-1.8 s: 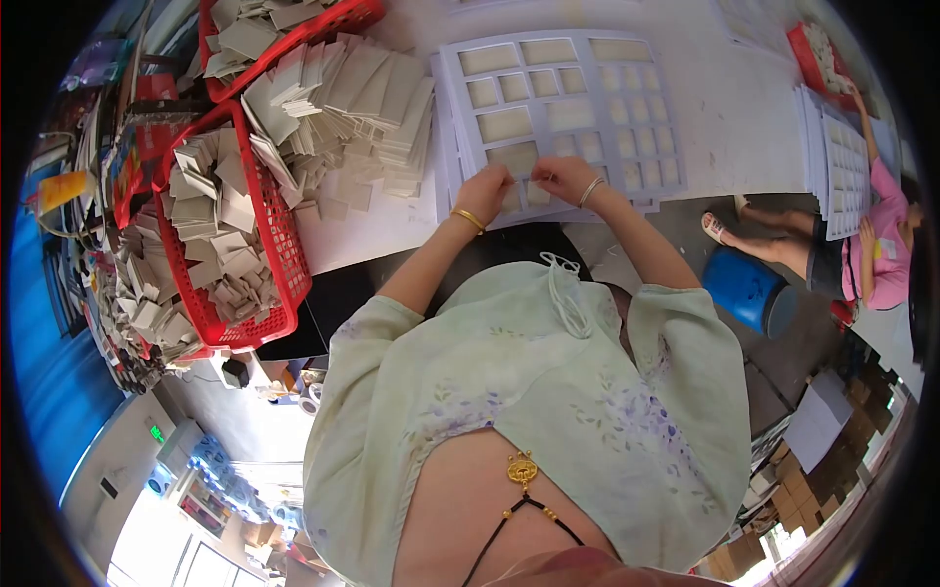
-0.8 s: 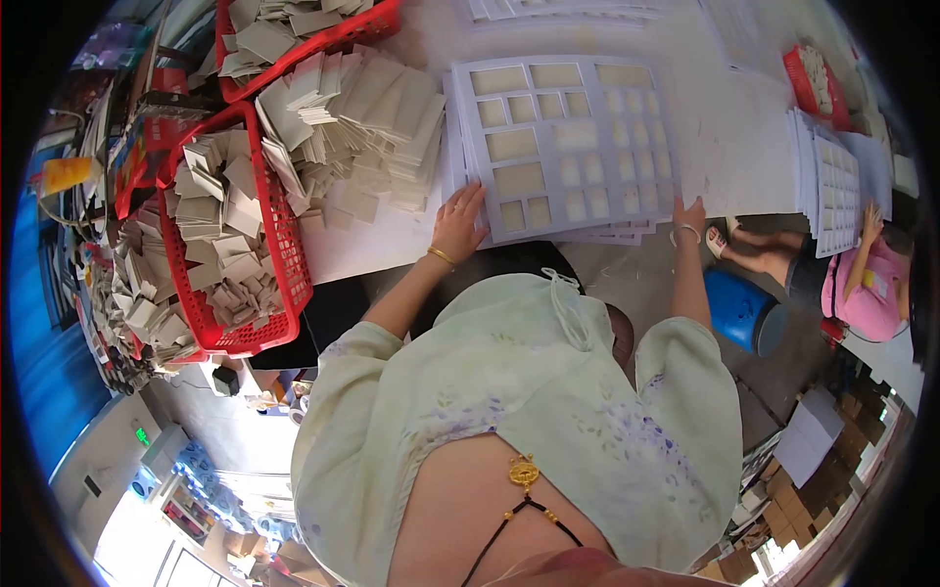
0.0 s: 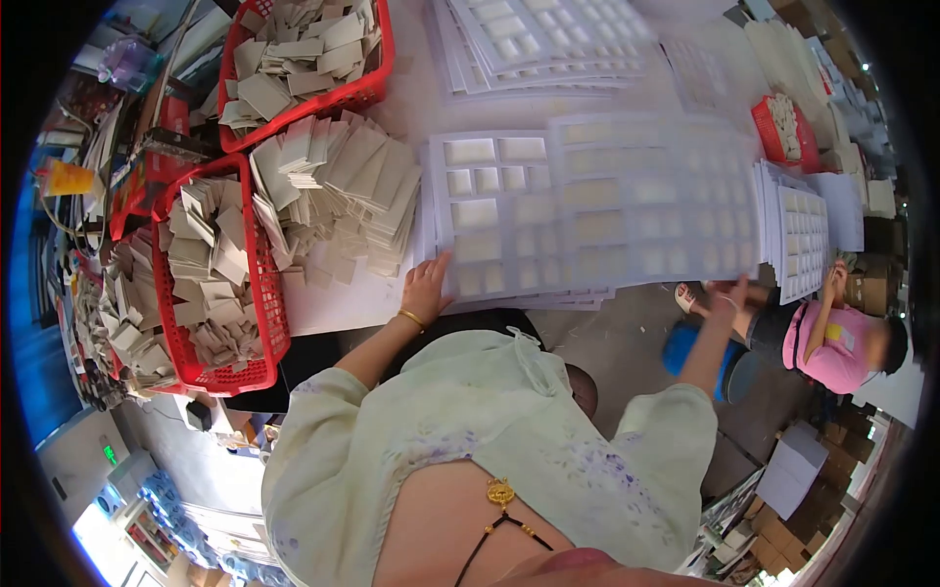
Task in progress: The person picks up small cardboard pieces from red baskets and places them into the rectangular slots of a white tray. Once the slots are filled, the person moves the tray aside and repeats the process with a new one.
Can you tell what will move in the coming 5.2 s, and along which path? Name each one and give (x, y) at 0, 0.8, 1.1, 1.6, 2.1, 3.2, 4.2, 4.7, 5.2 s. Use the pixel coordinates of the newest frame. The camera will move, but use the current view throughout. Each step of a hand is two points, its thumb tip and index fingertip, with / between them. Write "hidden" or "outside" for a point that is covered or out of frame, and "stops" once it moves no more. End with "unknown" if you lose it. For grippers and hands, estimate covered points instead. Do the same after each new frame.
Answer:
white slotted tray: (658, 201) (711, 205) stops
long cardboard piece: hidden hidden hidden hidden (234, 183) (509, 140) (586, 150) (572, 152) hidden
thin cardboard piece: hidden hidden hidden hidden hidden (438, 216) (409, 281) (356, 342) (279, 413)
left hand: (451, 301)/(445, 251) (452, 292)/(448, 254) (412, 275)/(405, 252) (352, 279)/(344, 262) (335, 298)/(326, 284) (440, 207)/(444, 214) (405, 273)/(411, 280) (349, 335)/(357, 334) (272, 413)/(272, 410)
right hand: (743, 272)/(736, 263) (522, 133)/(521, 130) (353, 127)/(365, 121) (260, 201)/(249, 185) (261, 213)/(253, 209) (553, 154)/(553, 153) (610, 144)/(613, 139) (581, 154)/(572, 146) (483, 126)/(476, 119)

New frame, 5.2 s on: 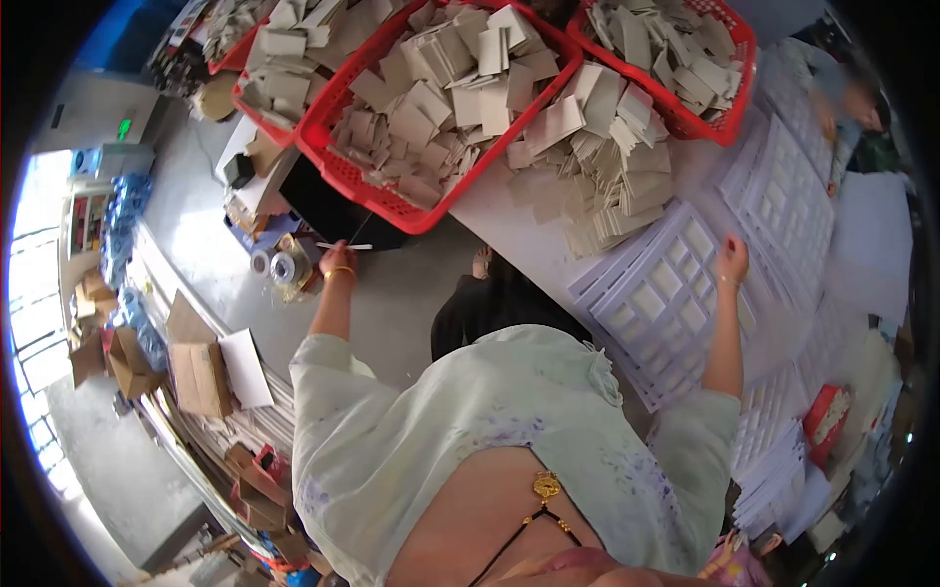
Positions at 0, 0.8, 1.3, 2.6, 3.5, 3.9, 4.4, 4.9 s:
rectangular cardboard piece: hidden (688, 76) (761, 151) (727, 273) stops
rectangular cardboard piece: hidden hidden hidden (721, 255) (735, 342) (732, 352) (723, 336) (740, 243)
left hand: (337, 241)/(339, 238) (266, 167)/(261, 160) (641, 45)/(645, 24) (711, 240)/(720, 227) (727, 320)/(739, 315) (729, 330)/(742, 325) (722, 315)/(740, 315) (690, 195)/(692, 184)
right hand: (726, 241)/(728, 232) (659, 72)/(667, 59) (762, 171)/(784, 161) (729, 280)/(734, 278) (746, 361)/(743, 362) (741, 381)/(733, 382) (735, 339)/(725, 340) (748, 265)/(742, 261)

